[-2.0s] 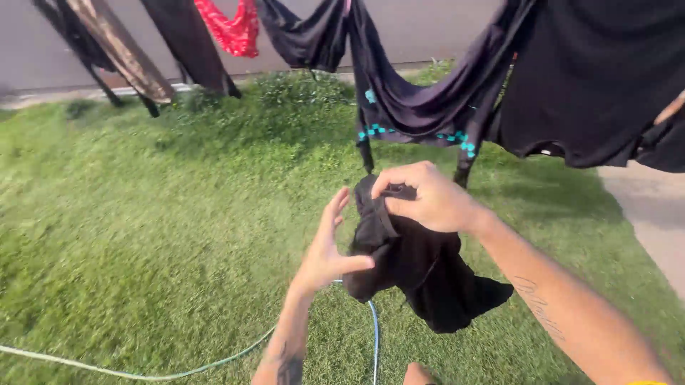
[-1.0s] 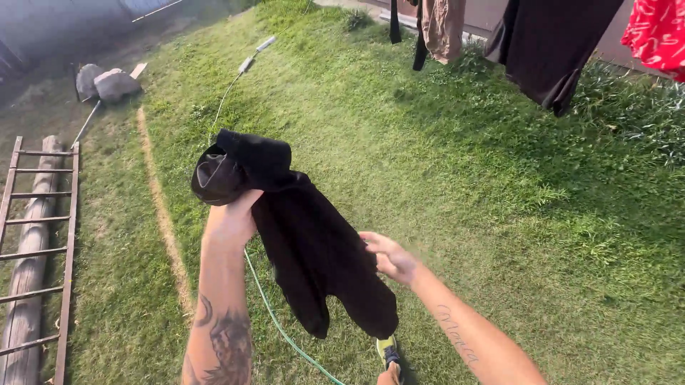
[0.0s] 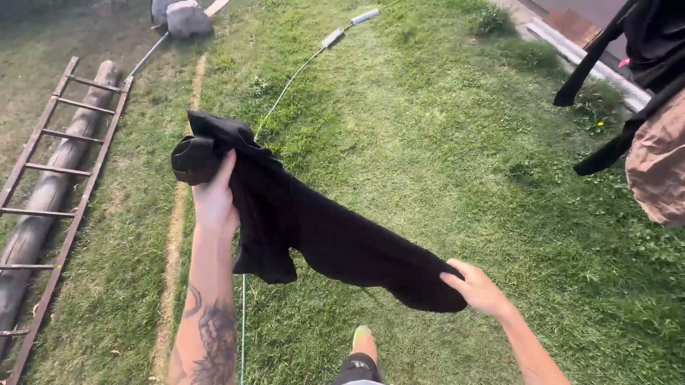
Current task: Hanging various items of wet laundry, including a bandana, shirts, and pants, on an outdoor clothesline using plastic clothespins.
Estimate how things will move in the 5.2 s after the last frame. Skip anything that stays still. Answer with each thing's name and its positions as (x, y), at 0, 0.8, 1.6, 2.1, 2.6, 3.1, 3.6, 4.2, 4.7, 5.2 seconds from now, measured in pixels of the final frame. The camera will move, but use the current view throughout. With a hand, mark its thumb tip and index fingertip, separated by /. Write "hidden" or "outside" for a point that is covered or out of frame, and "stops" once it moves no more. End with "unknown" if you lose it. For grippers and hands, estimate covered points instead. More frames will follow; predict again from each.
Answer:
black long-sleeved garment with drawstring: (305, 225) (418, 47) outside outside outside outside outside outside outside outside
left hand: (234, 153)/(223, 144) (384, 4)/(379, 1) outside outside outside outside outside outside outside outside
right hand: (440, 272)/(444, 262) (533, 88)/(534, 86) outside outside outside outside outside outside outside outside

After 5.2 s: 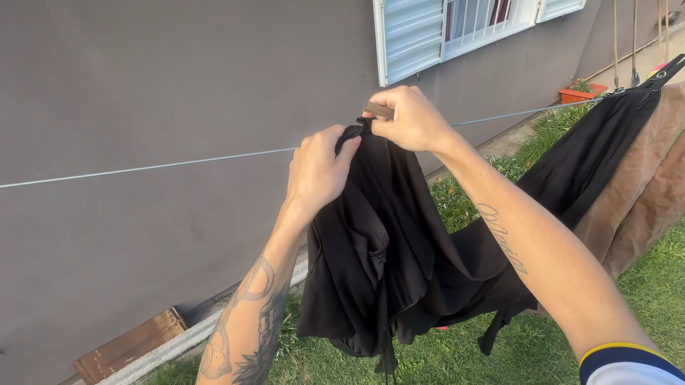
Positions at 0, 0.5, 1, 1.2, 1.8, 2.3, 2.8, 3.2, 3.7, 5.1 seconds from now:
black long-sleeved garment with drawstring: (348, 251) (349, 268) (355, 265) (349, 266) (346, 272) (349, 253) outside outside (50, 350) (51, 264)
brown clothespin: (379, 110) (370, 135) (408, 122) (394, 140) (380, 165) (396, 127) stops
left hand: (350, 140)/(350, 158) (354, 166)/(354, 169) (368, 168)/(355, 180) (371, 175)/(356, 181) (367, 186)/(365, 168) (212, 220)/(234, 208) outside/(52, 312) outside outside (15, 193)/(12, 200)
right hand: (384, 124)/(370, 122) (376, 150)/(369, 155) (406, 100)/(397, 99) (397, 110)/(395, 106) (380, 137)/(380, 139) (397, 135)/(427, 78) (106, 377)/(97, 339) (18, 283)/(28, 277) (44, 249)/(35, 252) outside

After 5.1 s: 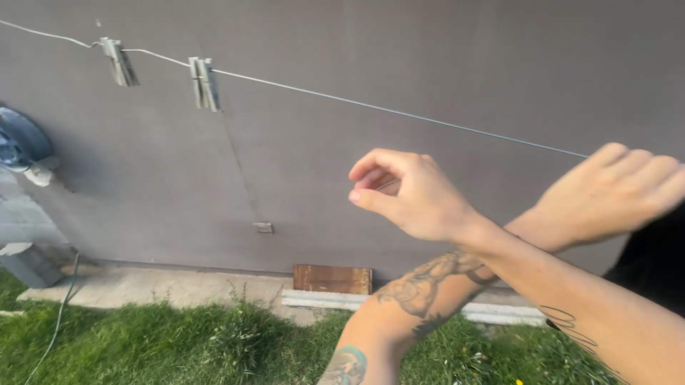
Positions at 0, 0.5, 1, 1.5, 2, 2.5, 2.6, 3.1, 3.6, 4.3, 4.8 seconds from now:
black long-sleeved garment with drawstring: (653, 262) (660, 283) (666, 303) outside outside (679, 307) (679, 307) (679, 307) hidden hidden hidden
gray clothespin: (211, 83) (218, 86) (239, 118) outside outside outside outside hidden hidden hidden hidden
right hand: (362, 190)/(358, 176) (216, 113)/(239, 112) (276, 137)/(281, 136) outside outside outside outside unknown

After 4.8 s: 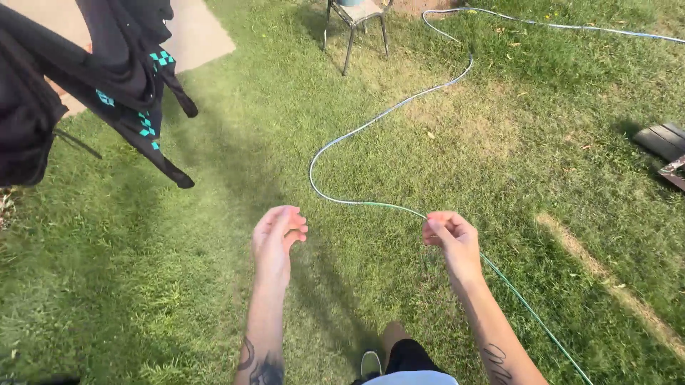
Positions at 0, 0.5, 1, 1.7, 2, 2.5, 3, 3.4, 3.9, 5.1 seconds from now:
left hand: (288, 210)/(298, 209) (287, 36)/(283, 37) outside outside outside outside outside outside outside outside
right hand: (430, 221)/(427, 217) (397, 48)/(391, 50) outside outside outside outside/(370, 1) outside outside outside outside

